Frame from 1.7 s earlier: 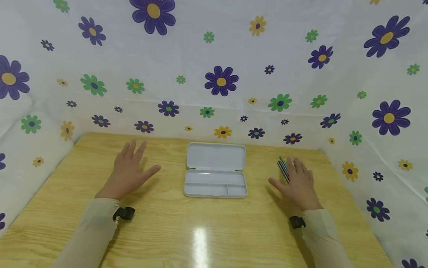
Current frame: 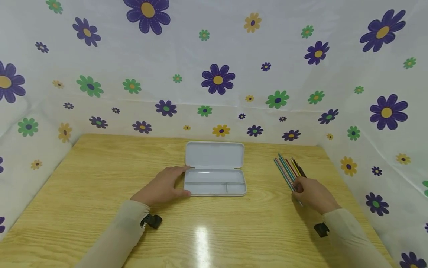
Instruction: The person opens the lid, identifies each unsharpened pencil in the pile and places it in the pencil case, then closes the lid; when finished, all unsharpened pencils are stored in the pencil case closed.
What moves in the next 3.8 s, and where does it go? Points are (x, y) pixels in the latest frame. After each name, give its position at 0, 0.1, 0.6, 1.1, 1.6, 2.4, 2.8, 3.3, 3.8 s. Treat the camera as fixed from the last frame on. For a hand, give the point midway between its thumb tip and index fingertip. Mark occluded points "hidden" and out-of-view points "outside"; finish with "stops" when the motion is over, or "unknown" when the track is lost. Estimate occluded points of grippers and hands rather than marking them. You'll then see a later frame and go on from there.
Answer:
teal pencil: (288, 182) (286, 181) (285, 179) (281, 176) (267, 163) (221, 170) (215, 176) (213, 179) (213, 180)
right hand: (292, 191) (292, 192) (291, 190) (290, 188) (279, 175) (240, 173) (230, 176) stops

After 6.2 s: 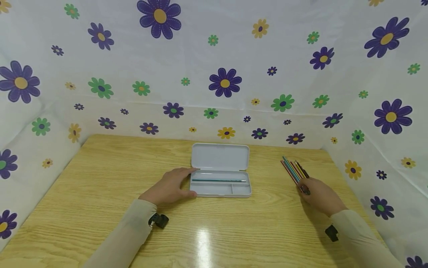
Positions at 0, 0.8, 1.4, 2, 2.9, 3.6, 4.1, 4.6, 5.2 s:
red pencil: (296, 182) (293, 183) (290, 183) (283, 173) (244, 167) (222, 173) (219, 177) stops
right hand: (297, 190) (295, 190) (294, 190) (290, 181) (258, 172) (234, 175) (230, 176) (228, 178) (248, 179)

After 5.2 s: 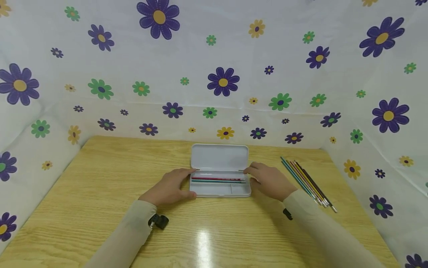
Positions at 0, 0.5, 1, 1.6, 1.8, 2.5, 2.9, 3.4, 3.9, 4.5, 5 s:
teal pencil: (298, 182) (298, 182) (298, 182) (298, 180) (296, 181) (291, 182) (289, 183) (288, 184) (274, 172) (248, 169) (229, 171)
right hand: (247, 176) (290, 180) (296, 187) (296, 185) (296, 184) (294, 187) (293, 187) (291, 189) (282, 177) (259, 172) (239, 173)

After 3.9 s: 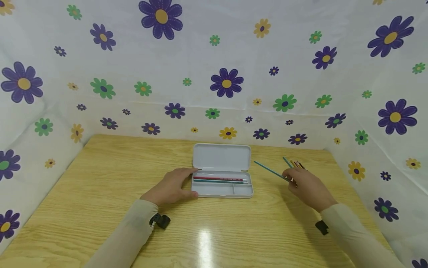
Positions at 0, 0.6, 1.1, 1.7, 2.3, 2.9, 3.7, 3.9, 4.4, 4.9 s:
teal pencil: (277, 174) (251, 171) (231, 173) (221, 173) (219, 176) stops
right hand: (285, 179) (261, 174) (241, 175) (229, 174) (227, 175) (230, 175) (285, 177) (295, 181) (300, 185) (301, 184)

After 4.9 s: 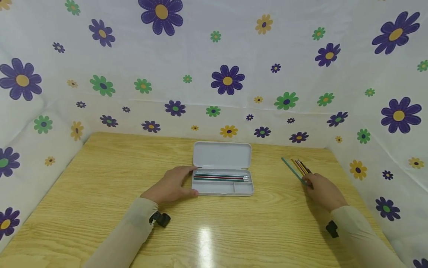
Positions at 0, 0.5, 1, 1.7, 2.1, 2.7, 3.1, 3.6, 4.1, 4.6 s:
teal pencil: (300, 178) (297, 178) (297, 178) (295, 177) (283, 171) (245, 168) (229, 170) (222, 170) stops
right hand: (302, 183) (301, 183) (302, 183) (299, 184) (290, 178) (257, 173) (240, 172) (233, 171) stops

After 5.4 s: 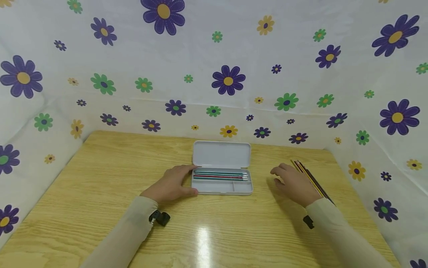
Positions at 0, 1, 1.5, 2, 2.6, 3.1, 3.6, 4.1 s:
yellow pencil: (306, 182) (306, 182) (305, 182) (302, 182) (299, 184) (297, 185) stops
right hand: (273, 176) (306, 189) (306, 188) (304, 189) (305, 189) (303, 188) (302, 189) (299, 190)

